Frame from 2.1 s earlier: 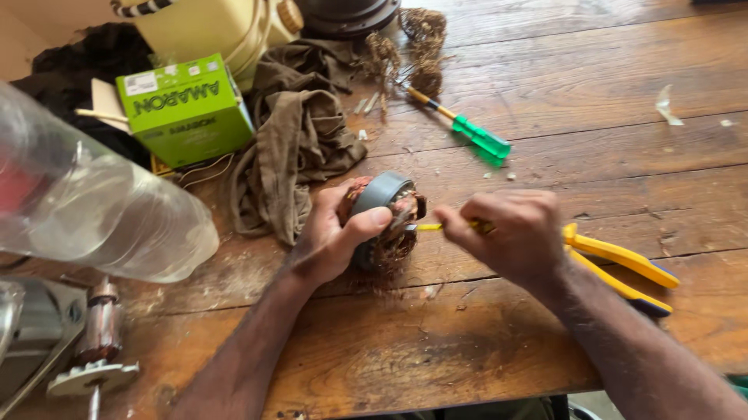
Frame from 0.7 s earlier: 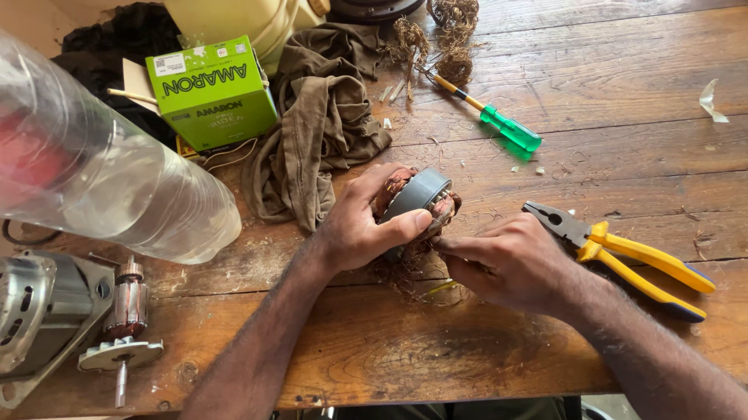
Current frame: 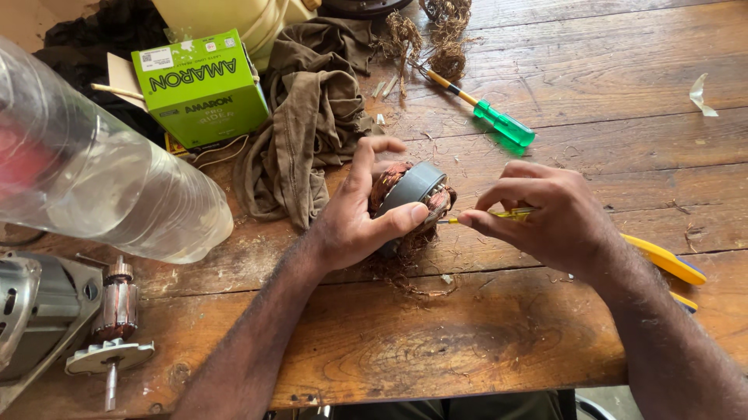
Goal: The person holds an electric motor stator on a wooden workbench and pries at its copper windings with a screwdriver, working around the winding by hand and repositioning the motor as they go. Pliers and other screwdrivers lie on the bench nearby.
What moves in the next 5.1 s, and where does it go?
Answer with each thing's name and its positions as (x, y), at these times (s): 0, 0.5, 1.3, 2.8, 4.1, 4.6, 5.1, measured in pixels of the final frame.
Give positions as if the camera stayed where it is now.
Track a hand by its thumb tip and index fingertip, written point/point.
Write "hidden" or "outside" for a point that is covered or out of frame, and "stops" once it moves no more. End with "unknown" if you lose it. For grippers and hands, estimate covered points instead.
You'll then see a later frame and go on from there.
grey motor stator with copper windings: (410, 205) (409, 205) (407, 202) (413, 208) (402, 189) (396, 188) (395, 190)
yellow screwdriver: (497, 216) (497, 213) (485, 193) (502, 198) (504, 189) (498, 189) (516, 184)
left hand: (421, 211)/(401, 144) (416, 214)/(414, 155) (411, 210)/(416, 159) (423, 218)/(427, 169) (410, 158)/(406, 144) (399, 151)/(399, 139) (396, 153)/(396, 142)
right hand: (466, 222)/(480, 215) (460, 216)/(475, 211) (456, 203)/(480, 170) (472, 193)/(510, 169) (484, 186)/(514, 178) (481, 187)/(515, 182) (488, 176)/(516, 170)

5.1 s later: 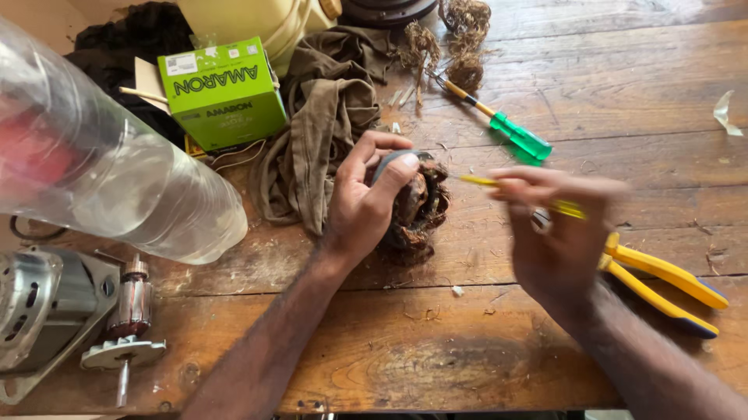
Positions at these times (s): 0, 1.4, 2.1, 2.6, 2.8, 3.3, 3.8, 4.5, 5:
grey motor stator with copper windings: (408, 198) (411, 205) (410, 202) (413, 204) (413, 202) (414, 204) (416, 205) (418, 208) (428, 215)
yellow screwdriver: (532, 198) (544, 210) (540, 209) (539, 212) (541, 209) (506, 202) (518, 200) (508, 221) hidden
left hand: (410, 162)/(411, 151) (411, 167)/(410, 156) (409, 168)/(408, 157) (414, 169)/(410, 157) (416, 167)/(412, 156) (415, 171)/(411, 158) (422, 173)/(414, 159) (427, 180)/(421, 159) (449, 207)/(438, 175)
right hand: (503, 189)/(532, 184) (506, 199)/(526, 193) (500, 203)/(526, 194) (505, 199)/(542, 195) (496, 204)/(528, 197) (485, 193)/(511, 193) (495, 188)/(508, 185) (459, 238)/(461, 206) (456, 230)/(464, 219)

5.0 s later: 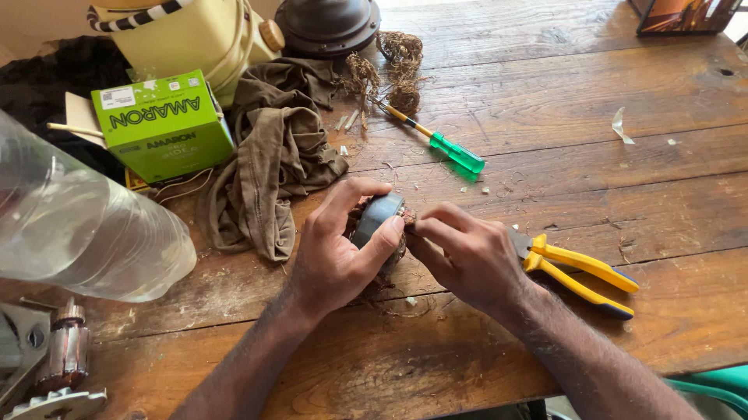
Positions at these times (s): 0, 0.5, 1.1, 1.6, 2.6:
right hand: (409, 243)/(415, 232) (403, 245)/(419, 235) (408, 241)/(412, 233) (402, 263)/(400, 250) (397, 257)/(412, 225)

